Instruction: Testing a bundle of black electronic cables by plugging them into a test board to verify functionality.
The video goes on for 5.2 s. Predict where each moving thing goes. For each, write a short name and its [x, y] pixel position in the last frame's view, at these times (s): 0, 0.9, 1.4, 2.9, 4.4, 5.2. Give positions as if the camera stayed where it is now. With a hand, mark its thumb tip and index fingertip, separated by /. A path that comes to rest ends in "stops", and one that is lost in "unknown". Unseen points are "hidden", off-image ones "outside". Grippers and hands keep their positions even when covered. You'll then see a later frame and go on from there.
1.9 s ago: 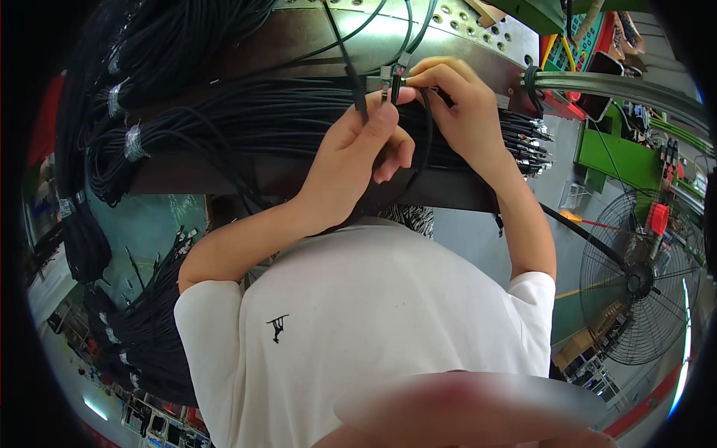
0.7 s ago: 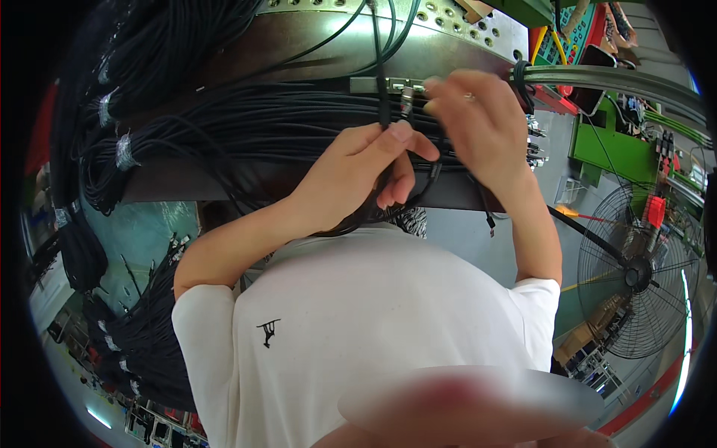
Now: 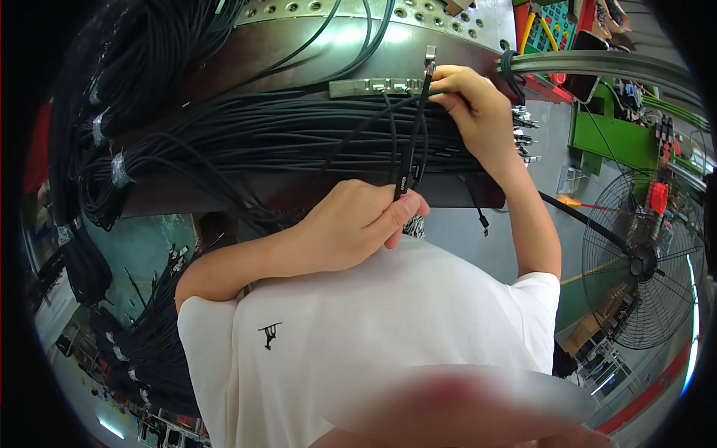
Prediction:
slotted metal fixture bar: hidden hidden hidden outside [347, 16] [347, 16]
bunch of black connector cables: [408, 162] [424, 173] [401, 152] [401, 156] [341, 42] [372, 84]
bunch of black connector cables: [356, 40] [356, 40] [358, 16] [306, 24] hidden hidden
left hand: [414, 198]/[416, 216] [431, 227]/[430, 227] outside [315, 13]/[303, 63] outside outside
right hand: [431, 94]/[441, 85] [471, 91]/[469, 80] [459, 95]/[457, 89] outside outside outside

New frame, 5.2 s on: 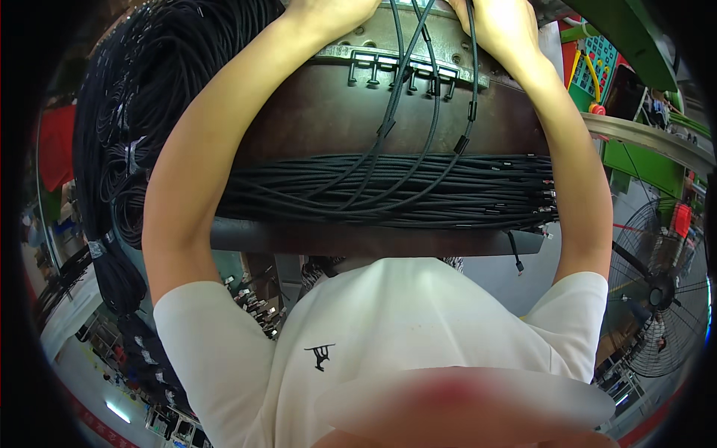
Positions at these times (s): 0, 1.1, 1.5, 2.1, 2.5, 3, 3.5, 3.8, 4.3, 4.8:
slotted metal fixture bar: [403, 63] [403, 63] [403, 63] [403, 63] [397, 61] [429, 74] [432, 85] stops
bunch of black connector cables: [423, 129] [421, 123] [421, 123] [421, 123] [284, 97] [299, 67] [328, 139] stops
bunch of black connector cables: hidden hidden hidden hidden hidden hidden hidden hidden [520, 175] [486, 203]
black comb-shaped plastic runner: [402, 74] [402, 74] [402, 74] [402, 74] [402, 74] [444, 50] [584, 181] hidden hidden hidden
left hand: outside [287, 226]/[285, 215] [287, 223]/[286, 214] [437, 266]/[438, 237] [336, 111]/[320, 91] [371, 78]/[362, 54] [377, 162]/[378, 119] [353, 160]/[359, 136] [533, 183]/[507, 185] [478, 223]/[484, 219]
right hand: outside [493, 232]/[499, 217] [496, 224]/[500, 212] [554, 154]/[564, 128] [428, 91]/[435, 49] [474, 62]/[485, 57] [597, 206]/[611, 196] [471, 248]/[473, 235] [528, 226]/[527, 218] [542, 171]/[500, 157]

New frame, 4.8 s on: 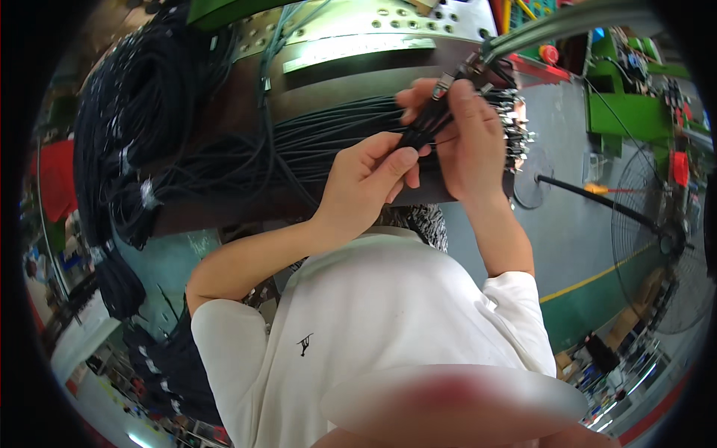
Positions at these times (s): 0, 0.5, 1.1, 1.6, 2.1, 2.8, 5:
slotted metal fixture bar: [358, 50] [358, 50] [352, 91] [350, 90] [365, 90] [351, 92] [358, 89]
bunch of black connector cables: [266, 87] [266, 87] [266, 87] [266, 87] [266, 87] [266, 87] [345, 41]
bunch of black connector cables: [417, 132] [355, 134] [353, 146] [332, 144] [353, 149] [356, 153] [391, 160]
left hand: [413, 152]/[426, 153] [344, 148]/[364, 144] [337, 139]/[362, 151] [291, 143]/[322, 138] [321, 142]/[354, 164] [333, 149]/[362, 167] outside
right hand: [462, 86]/[420, 87] [339, 88]/[314, 100] [376, 90]/[359, 66] [361, 87]/[355, 77] [355, 93]/[347, 82] [374, 81]/[360, 77] outside

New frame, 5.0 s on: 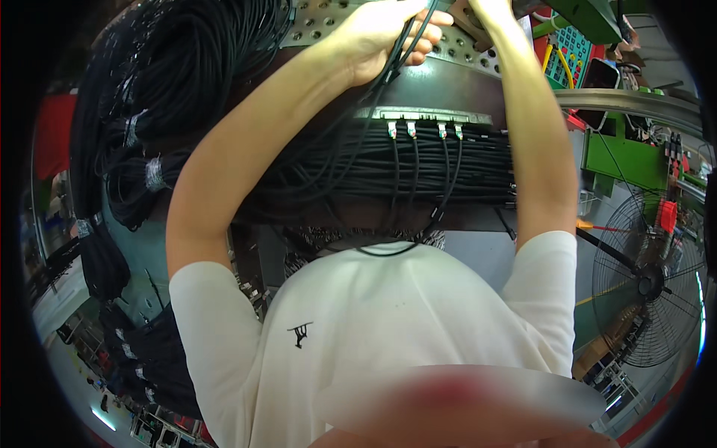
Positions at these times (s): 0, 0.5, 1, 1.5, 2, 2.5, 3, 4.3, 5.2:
slotted metal fixture bar: hidden [402, 32] [406, 53] stops
slotted metal fixture bar: [423, 114] [423, 114] [381, 83] hidden hidden hidden hidden hidden hidden
bunch of black connector cables: [394, 56] [157, 124] hidden hidden hidden hidden hidden hidden hidden
bunch of black connector cables: [423, 185] [423, 185] [412, 161] [390, 52] [414, 66] [416, 62] [419, 61] [409, 59] [409, 59]
black comb-shaped plastic runner: hidden [398, 39] [406, 81] stops
left hand: [439, 3]/[454, 25] [140, 76]/[158, 75] [409, 139]/[418, 153] outside outside outside outside [291, 249]/[295, 239] [261, 216]/[260, 210]
right hand: outside [430, 51]/[429, 41] [420, 84]/[414, 68] outside outside outside outside [544, 121]/[533, 102] [466, 213]/[470, 204]

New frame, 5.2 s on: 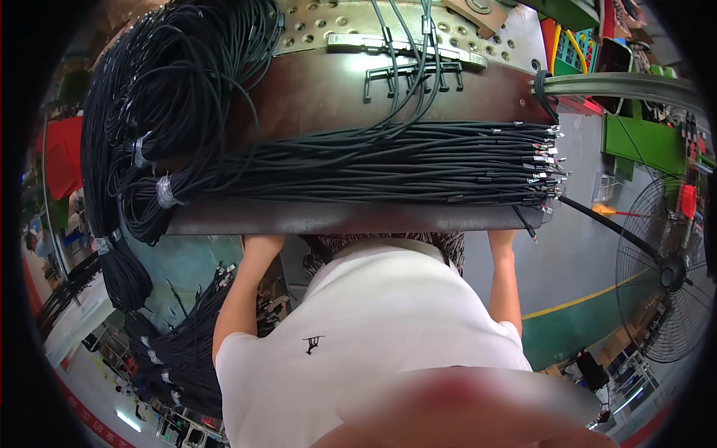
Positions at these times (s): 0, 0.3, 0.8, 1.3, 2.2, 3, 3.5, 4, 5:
slotted metal fixture bar: [409, 48] [409, 48] [403, 50] [418, 52] [418, 52] [418, 52] [398, 47] [444, 114] [426, 112]
bunch of black connector cables: [413, 54] [413, 54] [413, 54] [343, 91] [421, 71] stops
bunch of black connector cables: hidden hidden hidden hidden hidden [526, 138] [400, 140] [411, 153] [404, 168]
black comb-shaped plastic runner: [414, 76] [414, 76] [414, 76] [329, 63] [592, 159] hidden hidden hidden hidden
left hand: [279, 219]/[278, 213] [298, 225]/[295, 214] [488, 209]/[486, 144] [357, 132]/[357, 110] [443, 151]/[416, 132] [549, 160]/[542, 175] [408, 154]/[430, 159] [414, 148]/[430, 156] [397, 170]/[420, 186]
right hand: [487, 206]/[491, 197] [510, 202]/[510, 197] [450, 70]/[448, 47] [391, 81]/[411, 65] [591, 178]/[598, 176] [577, 191]/[560, 167] [475, 75]/[461, 70] [470, 124]/[456, 102] [423, 115]/[426, 109]

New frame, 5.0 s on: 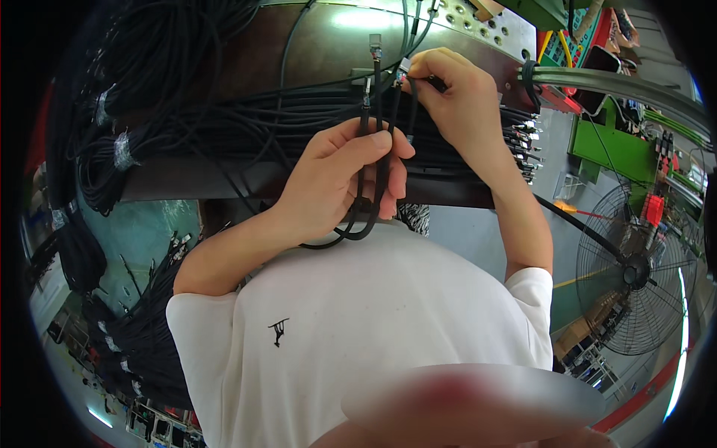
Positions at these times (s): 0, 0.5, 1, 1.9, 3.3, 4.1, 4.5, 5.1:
slotted metal fixture bar: [412, 81] [418, 80] [418, 80] [420, 80] [433, 83] [433, 83] [433, 83] hidden
bunch of black connector cables: [414, 34] [414, 34] [414, 34] [414, 34] [403, 20] [308, 21] [92, 66] hidden
bunch of black connector cables: [382, 134] [385, 135] [394, 143] [428, 146] [433, 149] [433, 149] [433, 149] [390, 4]
black comb-shaped plastic runner: hidden hidden hidden hidden hidden outside [405, 5] [405, 5]
left hand: [381, 129]/[403, 150] [387, 128]/[408, 148] [389, 127]/[413, 149] [415, 96]/[436, 127] outside [274, 3]/[257, 45] unknown
right hand: [409, 83]/[413, 77] [412, 84]/[418, 77] [437, 88]/[437, 79] [453, 91]/[465, 85] outside outside [452, 54]/[455, 28] outside

